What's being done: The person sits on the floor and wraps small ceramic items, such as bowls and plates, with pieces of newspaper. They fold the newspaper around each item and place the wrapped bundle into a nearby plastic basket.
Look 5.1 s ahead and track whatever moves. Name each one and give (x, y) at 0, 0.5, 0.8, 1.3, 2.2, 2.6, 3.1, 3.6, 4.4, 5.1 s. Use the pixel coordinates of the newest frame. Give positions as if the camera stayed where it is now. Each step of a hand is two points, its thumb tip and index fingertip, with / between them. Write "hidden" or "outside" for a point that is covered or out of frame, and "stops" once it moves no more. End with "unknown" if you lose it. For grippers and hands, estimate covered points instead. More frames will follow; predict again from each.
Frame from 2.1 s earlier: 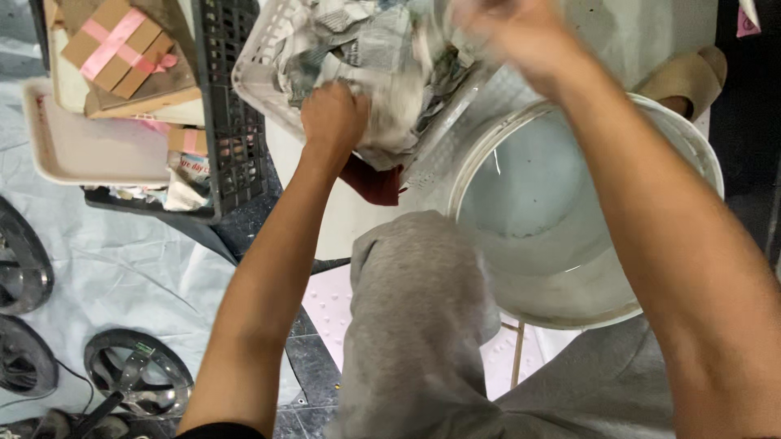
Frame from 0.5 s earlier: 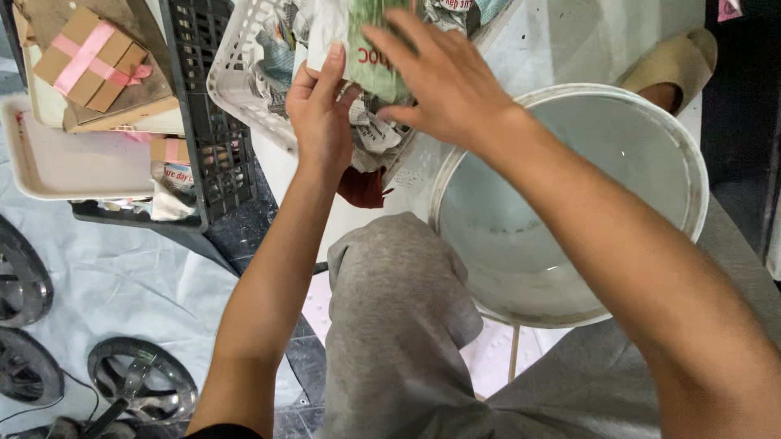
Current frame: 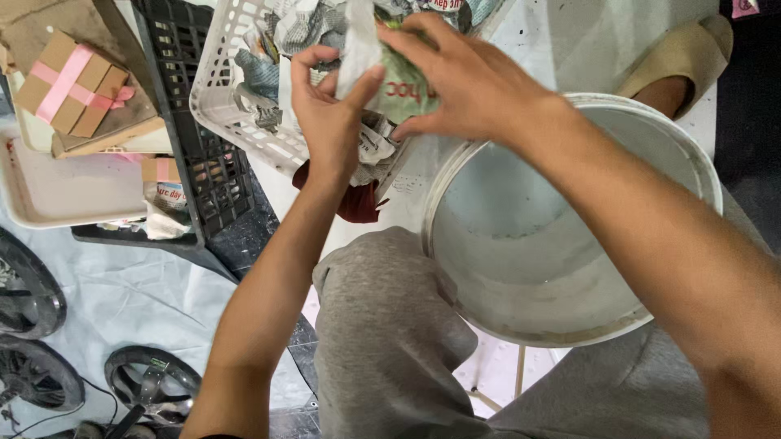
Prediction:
newspaper piece with green print: (384, 67) (454, 137) (573, 208) outside outside outside outside outside outside outside
left hand: (374, 76)/(336, 55) (414, 134)/(406, 129) (433, 218)/(440, 183) outside (545, 414)/(572, 410) outside outside outside outside outside
right hand: (408, 135)/(391, 29) (500, 167)/(494, 127) (717, 237)/(717, 220) outside outside outside outside outside outside outside

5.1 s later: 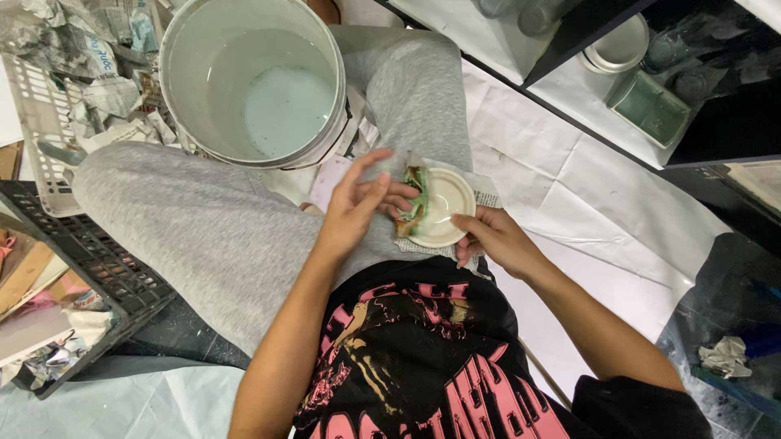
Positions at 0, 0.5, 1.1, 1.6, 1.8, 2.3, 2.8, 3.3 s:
newspaper piece with green print: (437, 212) (435, 214) (433, 208) (430, 202) (430, 206) (421, 211) (425, 222) (398, 215)
small white ceramic saucer: (438, 207) (433, 208) (420, 208) (411, 209) (416, 208) (404, 214) (396, 227) (347, 225)
left hand: (388, 183)/(387, 153) (418, 205)/(407, 176) (416, 197)/(399, 172) (413, 199)/(394, 147) (415, 200)/(412, 164) (406, 188)/(410, 172) (405, 214)/(416, 193) (380, 204)/(376, 184)
right hand: (458, 216)/(457, 233) (474, 204)/(471, 217) (467, 202)/(468, 202) (454, 192)/(460, 187) (459, 190)/(460, 176) (449, 189)/(442, 173) (467, 227)/(444, 212) (417, 248)/(415, 223)

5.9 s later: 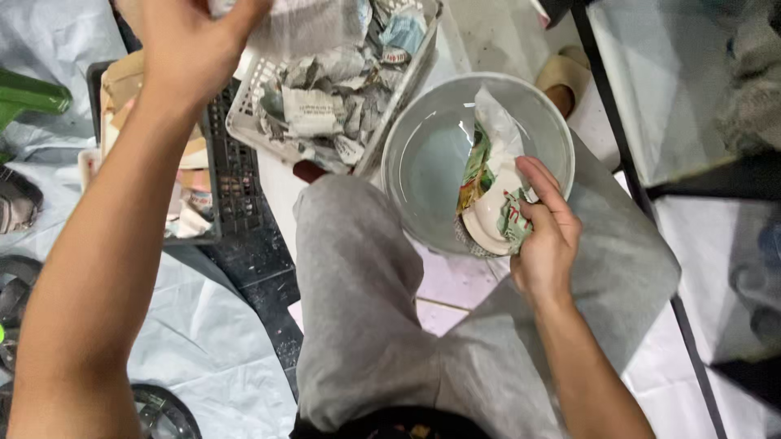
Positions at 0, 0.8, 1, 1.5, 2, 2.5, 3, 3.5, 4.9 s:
newspaper piece with green print: (492, 177) (405, 375) (334, 412) outside outside (307, 435) outside (330, 428) outside
small white ceramic saucer: (498, 216) (418, 386) (357, 424) outside outside (315, 438) (322, 435) (335, 425) outside
newspaper piece with blue lettering: hidden (325, 345) (321, 381) (314, 381) (321, 380) (307, 417) (322, 416) (332, 403) outside
right hand: (523, 208)/(516, 166) (451, 381)/(419, 353) (386, 413)/(344, 397) outside/(295, 432) outside/(286, 436) outside/(285, 436) (337, 410)/(319, 407) (343, 393)/(368, 340) outside

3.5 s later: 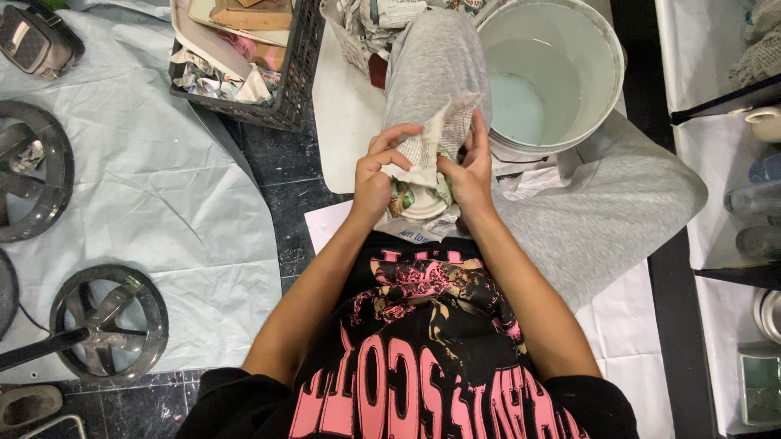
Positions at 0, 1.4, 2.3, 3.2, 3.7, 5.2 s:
newspaper piece with blue lettering: (430, 159) (419, 186) (470, 234) (475, 217) (479, 208) (473, 230)
left hand: (395, 174)/(410, 175) (404, 159)/(409, 134) (476, 201)/(492, 181) (470, 198)/(483, 173) (475, 197)/(480, 175) (468, 221)/(447, 234)
right hand: (437, 159)/(477, 103) (472, 211)/(461, 173) (452, 249)/(469, 237) (468, 216)/(482, 218) (479, 211)/(510, 204) (496, 236)/(497, 250)

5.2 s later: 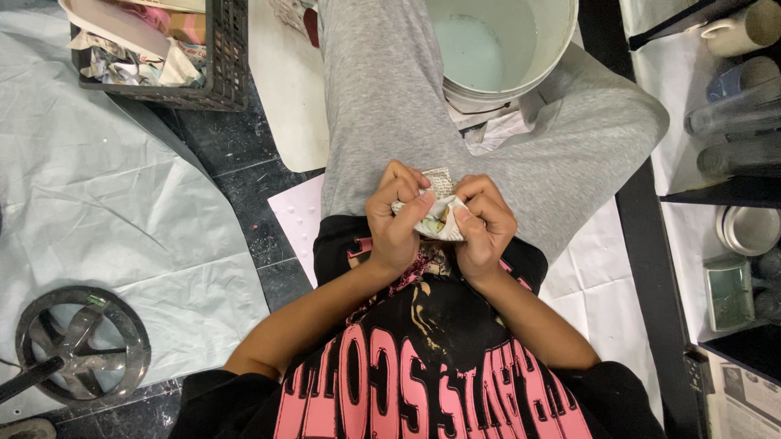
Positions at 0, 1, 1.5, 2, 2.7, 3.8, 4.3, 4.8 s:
newspaper piece with blue lettering: (436, 207) (455, 216) (444, 176) (515, 209) (590, 127) (609, 53) hidden hidden
left hand: (429, 198)/(410, 215) (403, 187)/(439, 198) (400, 136)/(406, 177) (498, 231)/(495, 203) (600, 133)/(602, 110) (597, 28)/(590, 39) (593, 3)/(587, 8) (352, 22)/(343, 4)
right hand: (460, 211)/(463, 224) (517, 224)/(493, 224) (484, 174)/(473, 161) (579, 147)/(540, 198) (571, 104)/(571, 123) (622, 57)/(589, 55) (620, 12)/(608, 11) (519, 22)/(522, 19)

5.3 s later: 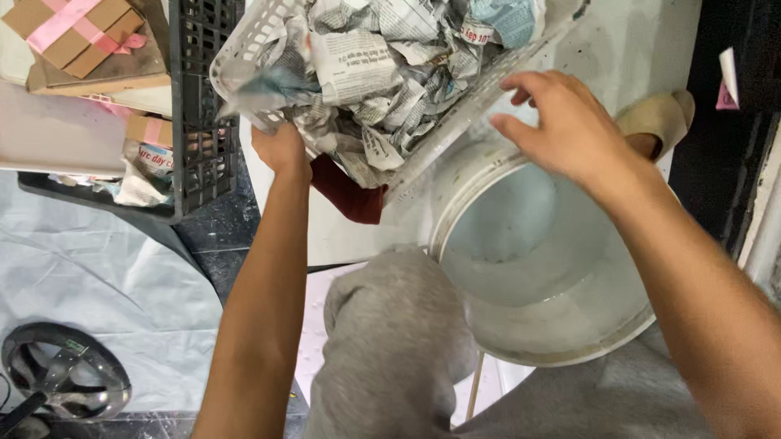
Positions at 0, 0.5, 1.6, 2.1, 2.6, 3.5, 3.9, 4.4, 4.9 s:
white plastic basket: (390, 61) (402, 56) (410, 40) (412, 34) (423, 35) (416, 32) (400, 50) (397, 53) (409, 40)
large torn newspaper sheet: hidden hidden hidden hidden hidden outside (387, 65) (400, 42) (387, 111)
bunch of crumpled newspaper scraps: (384, 67) (385, 64) (394, 59) (397, 49) (401, 54) (402, 58) (386, 21) (364, 78) (420, 10)
left hand: (289, 126)/(249, 118) (291, 133)/(250, 125) (303, 123)/(266, 118) (314, 116)/(268, 112) (313, 124)/(274, 116) (310, 114)/(274, 113) (311, 108)/(269, 112) (312, 122)/(273, 112) (325, 140)/(309, 132)
right hand: (496, 122)/(505, 88) outside outside (398, 82)/(397, 58) (381, 61)/(377, 57) (427, 12)/outside outside (439, 42)/(449, 5) (415, 80)/(414, 88)

